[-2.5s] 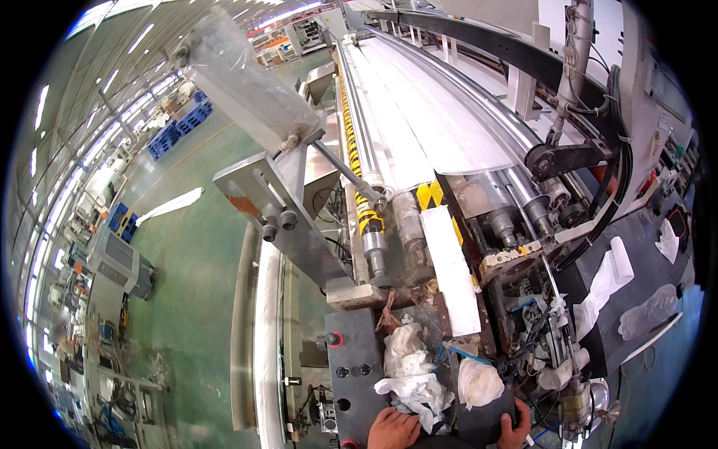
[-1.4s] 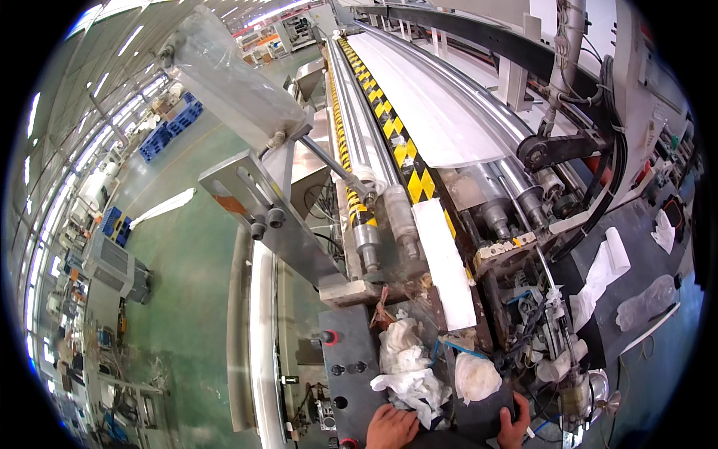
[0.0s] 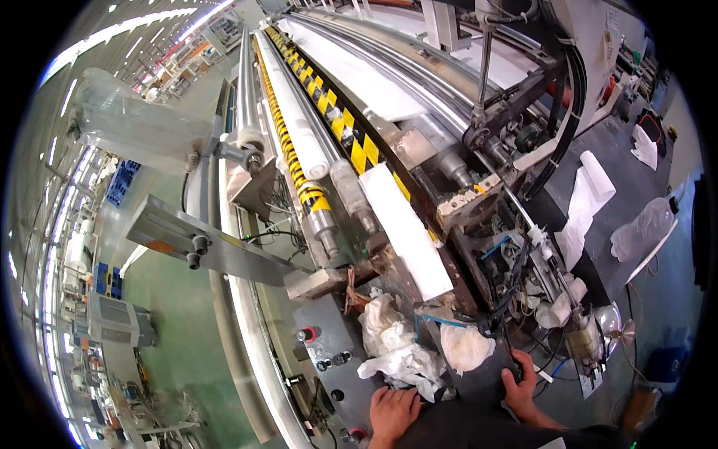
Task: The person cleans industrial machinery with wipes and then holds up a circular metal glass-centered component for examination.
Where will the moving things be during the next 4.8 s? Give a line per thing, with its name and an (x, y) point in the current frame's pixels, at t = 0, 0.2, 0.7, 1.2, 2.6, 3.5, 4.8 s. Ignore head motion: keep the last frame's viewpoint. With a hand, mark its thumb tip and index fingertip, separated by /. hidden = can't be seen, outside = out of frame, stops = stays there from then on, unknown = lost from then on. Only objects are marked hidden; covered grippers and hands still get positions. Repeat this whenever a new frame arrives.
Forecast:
left hand: (417, 396)/(414, 392) (416, 397)/(413, 393) (417, 397)/(414, 393) (419, 396)/(417, 392) (420, 397)/(418, 394) (421, 395)/(417, 392) (428, 386)/(421, 389)
right hand: (504, 372)/(512, 354) (504, 372)/(512, 355) (505, 372)/(514, 354) (536, 298)/(534, 282) (451, 214)/(456, 210) (498, 217)/(491, 218) (518, 347)/(531, 325)

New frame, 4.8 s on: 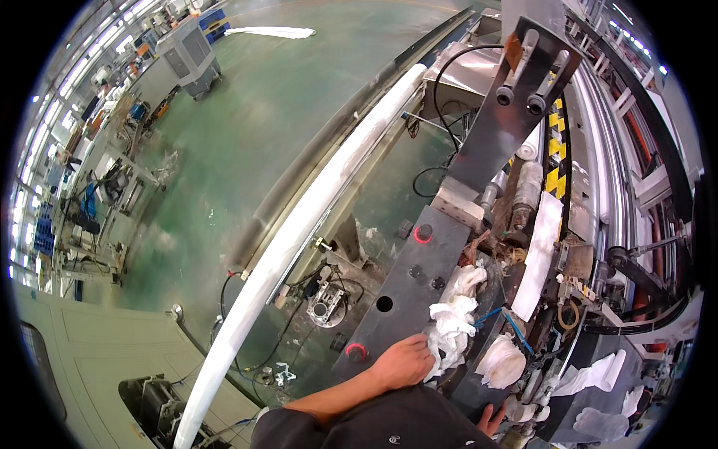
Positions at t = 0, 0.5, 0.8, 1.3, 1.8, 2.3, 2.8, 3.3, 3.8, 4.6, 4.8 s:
left hand: (430, 366)/(423, 363) (428, 368)/(426, 363) (422, 368)/(423, 362) (415, 368)/(417, 359) (414, 364)/(415, 358) (412, 362)/(412, 357) (412, 363)/(413, 357) (405, 361)/(407, 356) (388, 359)/(391, 357) (355, 370)/(364, 358) (357, 371)/(368, 360)
right hand: (490, 404)/(502, 400) (484, 408)/(495, 401) (474, 409)/(488, 401) (463, 407)/(483, 400) (465, 407)/(483, 400) (464, 407)/(483, 401) (465, 408)/(485, 401) (465, 407)/(485, 402) (455, 411)/(475, 406) (430, 422)/(454, 416) (425, 424)/(452, 417)

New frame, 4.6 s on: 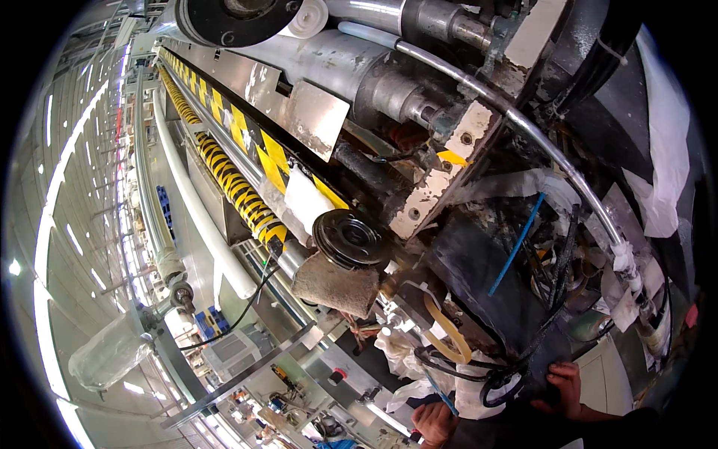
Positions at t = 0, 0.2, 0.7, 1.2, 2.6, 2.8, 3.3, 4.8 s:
left hand: (456, 411)/(448, 406) (456, 412)/(450, 405) (456, 410)/(449, 406) (462, 405)/(456, 401) (468, 397)/(464, 392) (467, 394)/(463, 393) (469, 387)/(464, 384) (469, 393)/(464, 392)
right hand: (529, 405)/(548, 381) (529, 407)/(548, 382) (531, 408)/(551, 380) (537, 402)/(556, 372) (543, 385)/(561, 355) (549, 376)/(564, 346) (555, 362)/(569, 335) (551, 370)/(568, 338)

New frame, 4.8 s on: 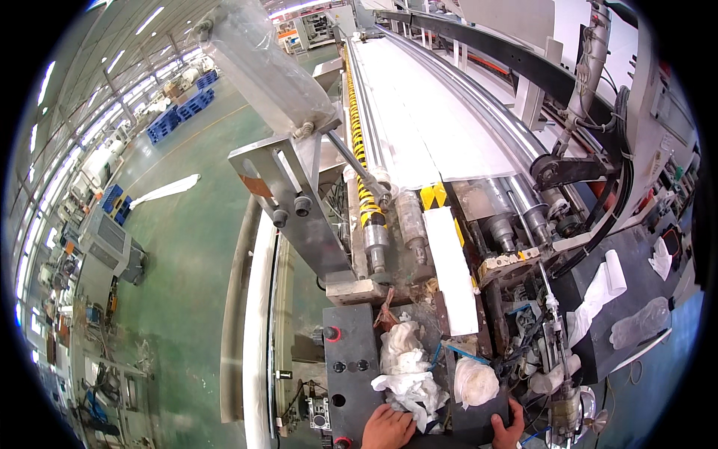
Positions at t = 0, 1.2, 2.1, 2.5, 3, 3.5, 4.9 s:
left hand: (416, 422)/(409, 422) (414, 423)/(409, 422) (414, 423)/(408, 422) (415, 423)/(410, 419) (413, 422)/(409, 418) (412, 423)/(409, 419) outside

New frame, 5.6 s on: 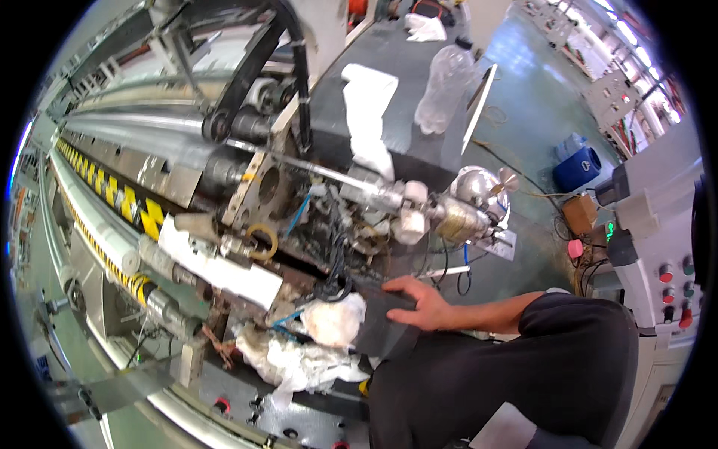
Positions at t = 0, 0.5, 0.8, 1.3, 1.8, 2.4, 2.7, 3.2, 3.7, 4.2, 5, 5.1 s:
crumpled bunch of white wipes: (294, 363) (294, 363) (283, 357) (279, 394) (265, 356) (257, 358) stops
left hand: outside (331, 364)/(286, 350) (311, 366)/(289, 357) (276, 409)/(247, 404) (252, 351)/(236, 340) (280, 381)/(258, 373) (346, 405)/(333, 403) (365, 355)/(359, 354) (376, 391)/(357, 383) (373, 392)/(357, 388) (365, 399)/(357, 398) (366, 397)/(358, 396)
right hand: (392, 316)/(387, 288) (397, 308)/(391, 283) (399, 303)/(393, 280) (398, 305)/(393, 282) (398, 305)/(392, 283) (397, 300)/(390, 279) (394, 297)/(388, 276) (387, 294)/(383, 272) (431, 305)/(427, 295) (429, 358)/(428, 356) (444, 381)/(445, 378) (423, 381)/(423, 378)

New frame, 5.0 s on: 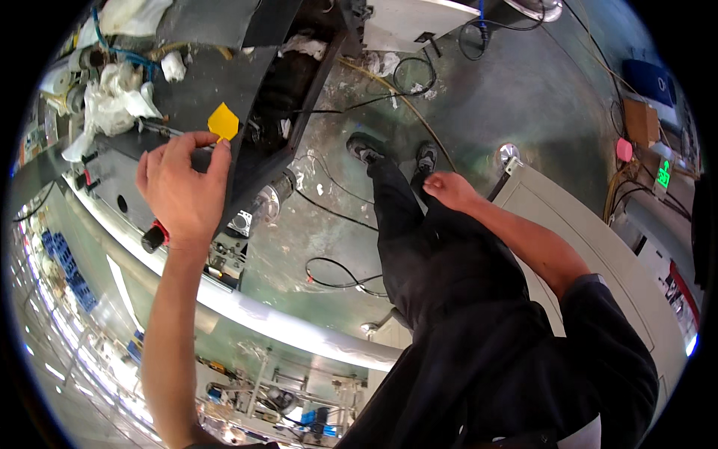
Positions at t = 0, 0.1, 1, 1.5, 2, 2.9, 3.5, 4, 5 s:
circular metal ring: hidden hidden hidden (283, 118) (347, 114) (344, 115) (340, 170) (347, 158) (404, 143)
left hand: (221, 139)/(211, 136) (223, 134)/(212, 133) (220, 145)/(217, 150) (220, 144)/(210, 150) (225, 134)/(214, 141) (230, 128)/(218, 140) (233, 124)/(222, 139) (235, 122)/(224, 136) (232, 120)/(219, 128)
right hand: (422, 186)/(427, 184) (391, 173)/(394, 171) (264, 140)/(263, 139) (297, 111)/(295, 112) (381, 106)/(365, 112) (385, 116)/(366, 113) (391, 140)/(386, 133) (397, 122)/(400, 116) (478, 122)/(485, 126)

